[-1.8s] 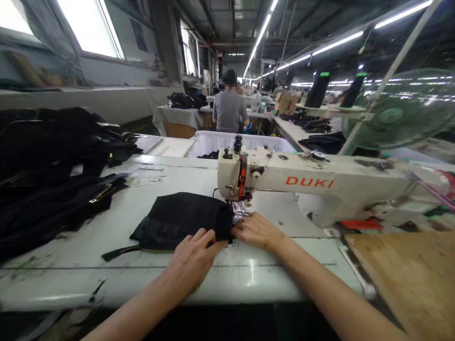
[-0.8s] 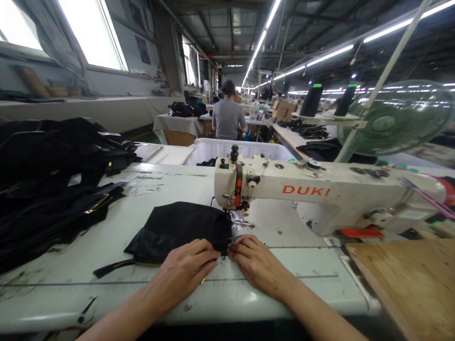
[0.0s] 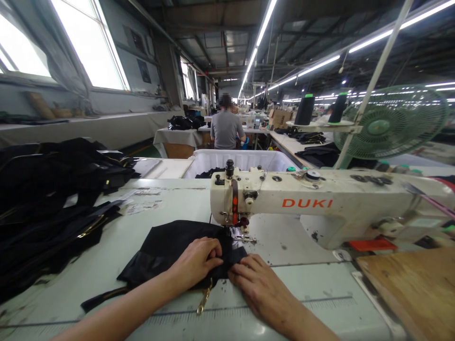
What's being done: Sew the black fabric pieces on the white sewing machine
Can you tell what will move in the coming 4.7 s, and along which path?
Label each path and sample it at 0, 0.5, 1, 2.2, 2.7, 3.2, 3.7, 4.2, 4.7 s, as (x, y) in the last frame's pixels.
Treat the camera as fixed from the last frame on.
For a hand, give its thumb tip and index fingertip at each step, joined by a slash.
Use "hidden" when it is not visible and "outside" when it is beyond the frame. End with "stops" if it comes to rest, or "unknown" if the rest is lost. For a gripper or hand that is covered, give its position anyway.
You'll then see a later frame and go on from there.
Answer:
black fabric zipper pouch: (176, 249) (176, 249) (174, 249) (172, 246) (176, 238) (177, 236) (177, 233) (177, 231) (178, 228)
left hand: (218, 258)/(219, 257) (220, 272)/(235, 273) (220, 274)/(227, 277) (211, 261)/(230, 255) (220, 249)/(233, 246) (222, 252)/(233, 249) (222, 246)/(234, 239) (222, 245)/(233, 244) (222, 244)/(229, 244)
right hand: (238, 281)/(226, 279) (242, 286)/(224, 277) (237, 279)/(223, 261) (240, 255)/(227, 248) (245, 252)/(228, 238) (243, 254)/(227, 246) (244, 253)/(231, 242) (245, 254)/(230, 240) (248, 251)/(229, 240)

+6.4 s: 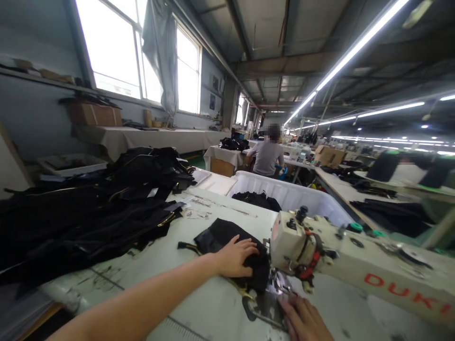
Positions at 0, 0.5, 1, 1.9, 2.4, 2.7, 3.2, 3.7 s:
black fabric zipper pouch: (231, 248) (212, 265) (246, 292) (251, 334) (229, 339) outside (216, 340) outside
left hand: (251, 276)/(258, 258) (236, 286)/(233, 295) (247, 320)/(257, 326) outside (239, 323)/outside (227, 309)/outside outside outside

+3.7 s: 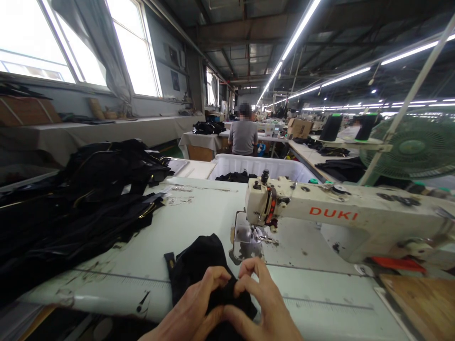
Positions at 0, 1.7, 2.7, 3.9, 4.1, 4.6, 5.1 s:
black fabric zipper pouch: (208, 279) (208, 284) (205, 277) (223, 232) (226, 232) (229, 226) (229, 226)
left hand: (226, 310)/(229, 283) (200, 284)/(209, 284) (233, 257)/(230, 270) (252, 250)/(260, 243) (244, 256)/(254, 257) (245, 244)/(255, 244) (240, 245)/(257, 240)
right hand: (238, 308)/(236, 303) (240, 282)/(231, 295) (223, 284)/(219, 287) (245, 264)/(248, 250) (246, 256)/(249, 247) (259, 247)/(256, 243) (261, 248)/(255, 240)

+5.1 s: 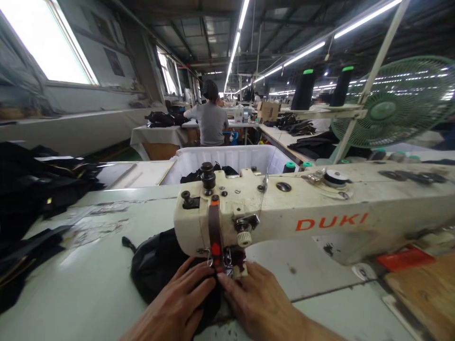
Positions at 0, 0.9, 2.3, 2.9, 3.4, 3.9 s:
left hand: (194, 299)/(222, 280) (205, 290)/(218, 291) (208, 296)/(217, 307) (217, 303)/(214, 297) (212, 295)/(217, 305) (212, 305)/(208, 319)
right hand: (230, 290)/(219, 279) (234, 282)/(227, 280) (223, 297)/(218, 290) (224, 291)/(218, 299) (224, 292)/(218, 289) (228, 301)/(221, 301)

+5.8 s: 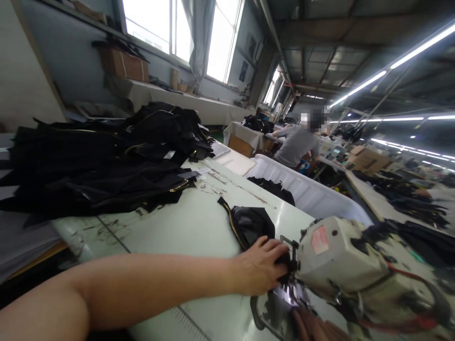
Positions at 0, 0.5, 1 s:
black fabric zipper pouch: (257, 237) (207, 287) (210, 321)
left hand: (279, 285)/(281, 274) (232, 270)/(226, 273) (237, 313)/(239, 322)

